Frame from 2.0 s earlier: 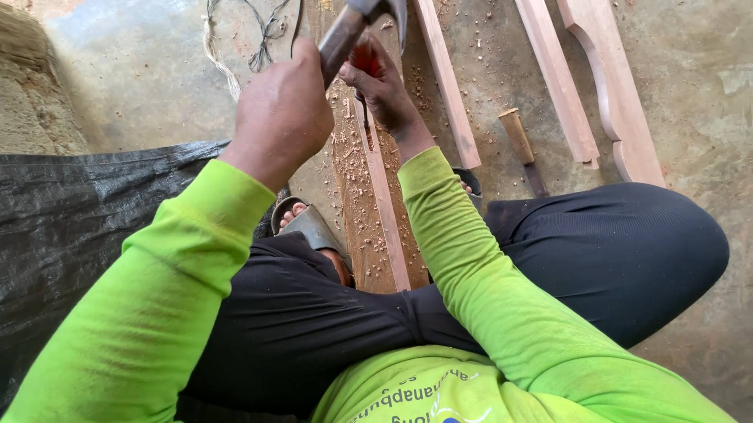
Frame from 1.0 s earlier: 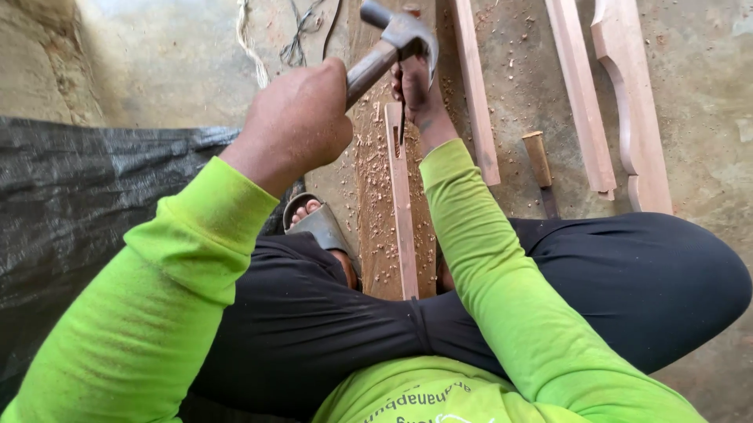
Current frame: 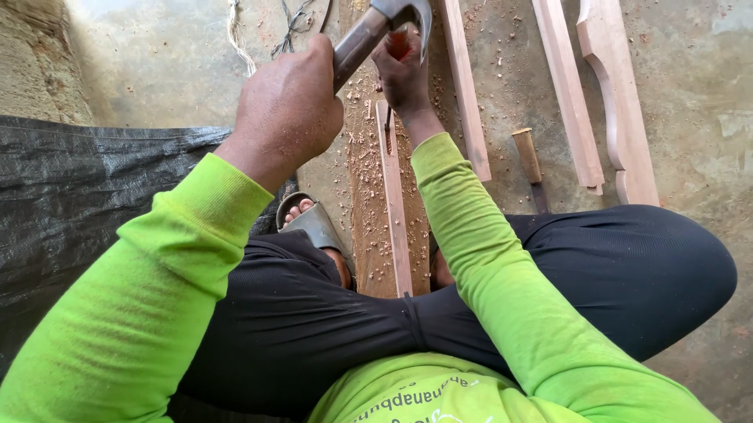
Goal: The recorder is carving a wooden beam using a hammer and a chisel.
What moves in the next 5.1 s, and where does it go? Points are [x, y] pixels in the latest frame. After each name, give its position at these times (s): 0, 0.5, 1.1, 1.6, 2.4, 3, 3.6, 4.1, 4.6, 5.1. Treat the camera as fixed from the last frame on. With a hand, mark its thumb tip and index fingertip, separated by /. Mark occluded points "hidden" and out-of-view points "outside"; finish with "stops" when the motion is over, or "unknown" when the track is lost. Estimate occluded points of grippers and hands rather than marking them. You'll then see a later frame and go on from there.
claw hammer: [359, 41] [369, 47] [363, 45] [365, 44] [359, 63] [357, 66] [399, 49] [404, 21] [390, 47] [372, 49]
red-handled chisel: [397, 65] [394, 69] [392, 65] [390, 64] [398, 83] [407, 67] [409, 73] [405, 67] [401, 69] [388, 95]
left hand: [320, 98]/[316, 74] [326, 103]/[321, 74] [333, 81]/[328, 51] [335, 90]/[331, 74] [316, 116]/[316, 97] [314, 116]/[313, 91] [350, 101]/[349, 79] [363, 75]/[362, 48] [351, 84]/[350, 62] [336, 96]/[334, 75]
right hand: [370, 41]/[373, 45] [368, 48]/[375, 64] [369, 43]/[377, 52] [367, 42]/[369, 53] [398, 19]/[383, 43] [397, 27]/[399, 35] [386, 50]/[384, 51] [388, 42]/[388, 50] [377, 39]/[382, 60] [373, 38]/[371, 52]

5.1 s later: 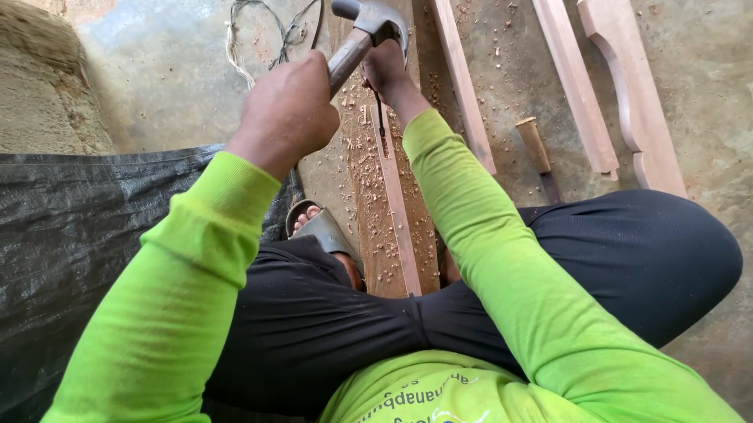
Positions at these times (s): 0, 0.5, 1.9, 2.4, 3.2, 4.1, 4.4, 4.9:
claw hammer: [349, 55] [328, 79] [338, 78] [318, 62] [325, 82] [356, 86] [355, 20] [351, 62]
red-handled chisel: [378, 96] [381, 90] [384, 74] [367, 72] [379, 78] [385, 73] [388, 70] [381, 82]
left hand: [317, 106]/[315, 85] [293, 144]/[287, 123] [311, 124]/[305, 108] [308, 105]/[288, 87] [304, 133]/[309, 121] [328, 125]/[323, 111] [343, 75]/[320, 64] [325, 95]/[318, 86]
right hand: [358, 41]/[357, 55] [369, 30]/[371, 44] [366, 57]/[370, 59] [342, 59]/[347, 63] [377, 31]/[375, 30] [371, 48]/[371, 47] [359, 53]/[363, 45] [360, 23]/[361, 27]

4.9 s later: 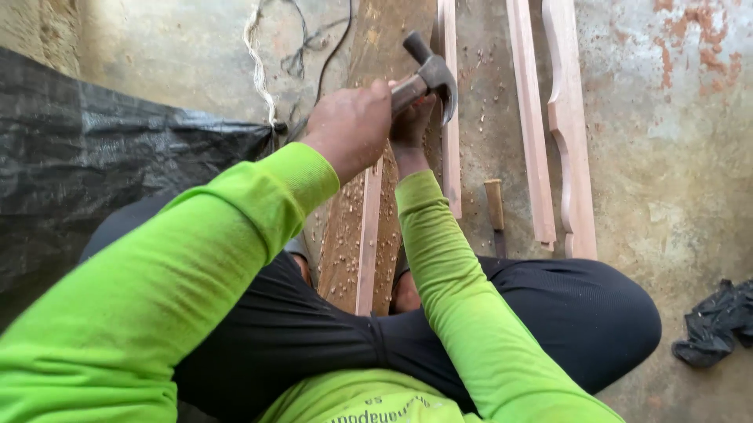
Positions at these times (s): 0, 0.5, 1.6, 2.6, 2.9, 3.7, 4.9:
claw hammer: [408, 90] [392, 101] [398, 102] [391, 100] [392, 95] [398, 121] [390, 109]
red-handled chisel: [404, 120] [392, 126] [411, 125] [406, 120] [409, 124] [421, 137] hidden
left hand: [377, 108]/[371, 99] [349, 132]/[349, 116] [362, 136]/[355, 119] [356, 132]/[355, 121] [355, 131]/[355, 123] [357, 150]/[357, 138] [359, 134]/[355, 121]
right hand: [408, 67]/[406, 70] [387, 72]/[391, 75] [388, 105]/[393, 110] [400, 82]/[402, 82] [400, 69]/[406, 72] [404, 107]/[403, 103] [391, 69]/[388, 73]

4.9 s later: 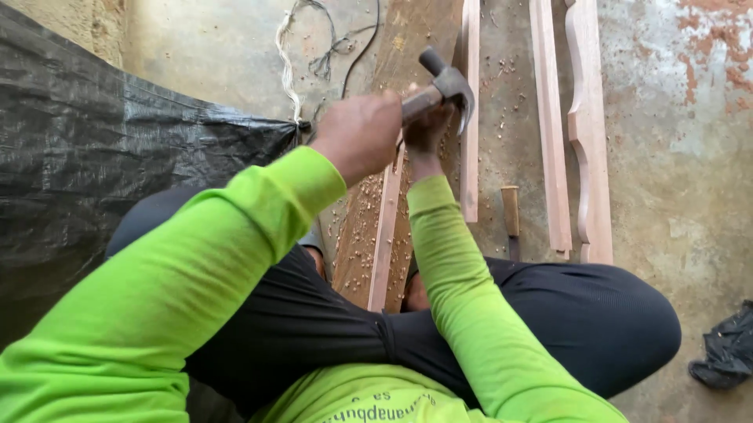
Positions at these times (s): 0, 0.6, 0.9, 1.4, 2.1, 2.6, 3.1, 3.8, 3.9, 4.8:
claw hammer: [420, 103] [398, 102] [409, 107] [409, 107] [423, 116] [419, 125] [407, 87] [424, 29] [410, 53] [416, 26]
red-handled chisel: hidden [456, 115] [427, 132] [411, 134] [416, 108] [423, 87] [417, 111] [422, 113] [424, 112] [429, 110]
left hand: [388, 127]/[384, 114] [346, 137]/[349, 120] [355, 136]/[360, 120] [363, 136]/[364, 119] [371, 136]/[375, 126] [373, 145]/[374, 132] [358, 112]/[363, 105] [388, 36]/[400, 32] [383, 46]/[388, 47] [379, 37]/[392, 34]
right hand: [421, 64]/[418, 68] [462, 79]/[466, 88] [443, 95]/[448, 95] [435, 68]/[433, 68] [412, 78]/[413, 90] [411, 66]/[416, 73] [419, 81]/[425, 80] [419, 76]/[418, 91] [419, 75]/[419, 93] [425, 74]/[422, 89]

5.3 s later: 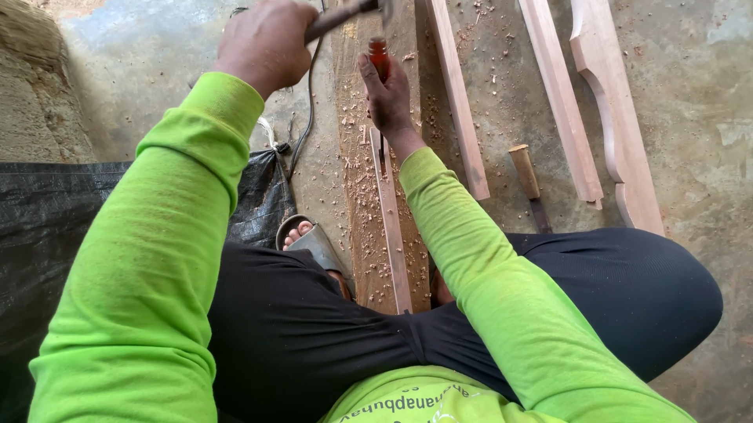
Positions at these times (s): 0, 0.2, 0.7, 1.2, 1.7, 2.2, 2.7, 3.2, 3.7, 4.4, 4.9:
claw hammer: [333, 18] [338, 46] [335, 47] [330, 17] [314, 10] [335, 42] [333, 22] [337, 55] [309, 34] [321, 19] [334, 42]
red-handled chisel: [380, 94] [381, 98] [376, 102] [375, 95] [376, 97] [377, 97] [376, 95] [379, 104] [397, 85] [375, 99] [374, 98]
left hand: [298, 44]/[308, 40] [304, 47]/[318, 38] [299, 53]/[309, 53] [293, 37]/[307, 29] [283, 36]/[298, 22] [300, 45]/[307, 49] [304, 46]/[308, 46] [307, 61]/[311, 65] [273, 59]/[287, 47] [291, 47]/[300, 31] [297, 41]/[311, 34]
right hand: [363, 57]/[371, 74] [363, 57]/[369, 72] [359, 67]/[364, 84] [353, 62]/[360, 75] [358, 63]/[364, 79] [359, 64]/[365, 81] [358, 64]/[364, 81] [360, 65]/[364, 82] [379, 50]/[386, 63] [352, 71]/[362, 78] [349, 69]/[360, 77]

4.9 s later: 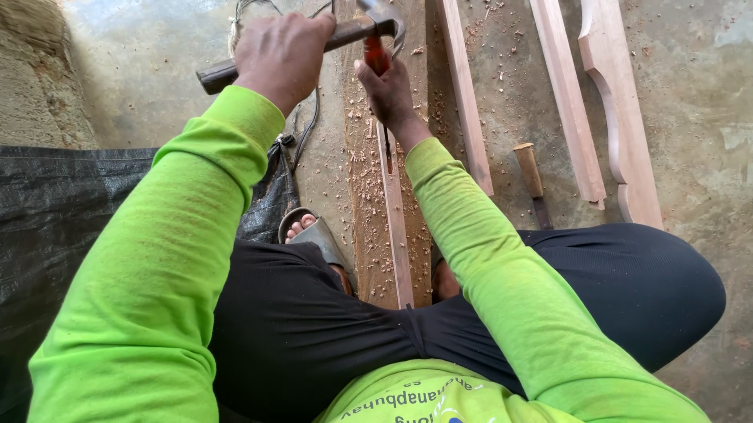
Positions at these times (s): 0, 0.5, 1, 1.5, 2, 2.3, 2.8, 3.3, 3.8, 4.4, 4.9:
claw hammer: [342, 36] [342, 16] outside [313, 8] [339, 26] [363, 31] [369, 1] [366, 7] [362, 16] [335, 26] [347, 81]
red-handled chisel: [380, 94] [379, 93] [382, 100] [397, 80] [387, 95] [390, 94] [389, 95] [390, 93] [387, 103] [419, 60] [406, 81]
left hand: [305, 36]/[319, 28] [304, 28]/[316, 18] [304, 13]/outside [278, 46]/[293, 1] [296, 42]/[315, 23] [328, 18]/[345, 11] [330, 17]/[343, 13] [329, 18]/[342, 11] [328, 29]/[336, 24] [327, 95]/[323, 26] [374, 139]/[369, 107]
right hand: [356, 65]/[367, 72] [355, 66]/[365, 73] [358, 72]/[366, 75] [379, 47]/[386, 54] [367, 60]/[376, 70] [370, 62]/[377, 72] [371, 63]/[378, 73] [372, 63]/[382, 76] [368, 70]/[377, 82] [399, 19]/[405, 31] [395, 43]/[397, 53]

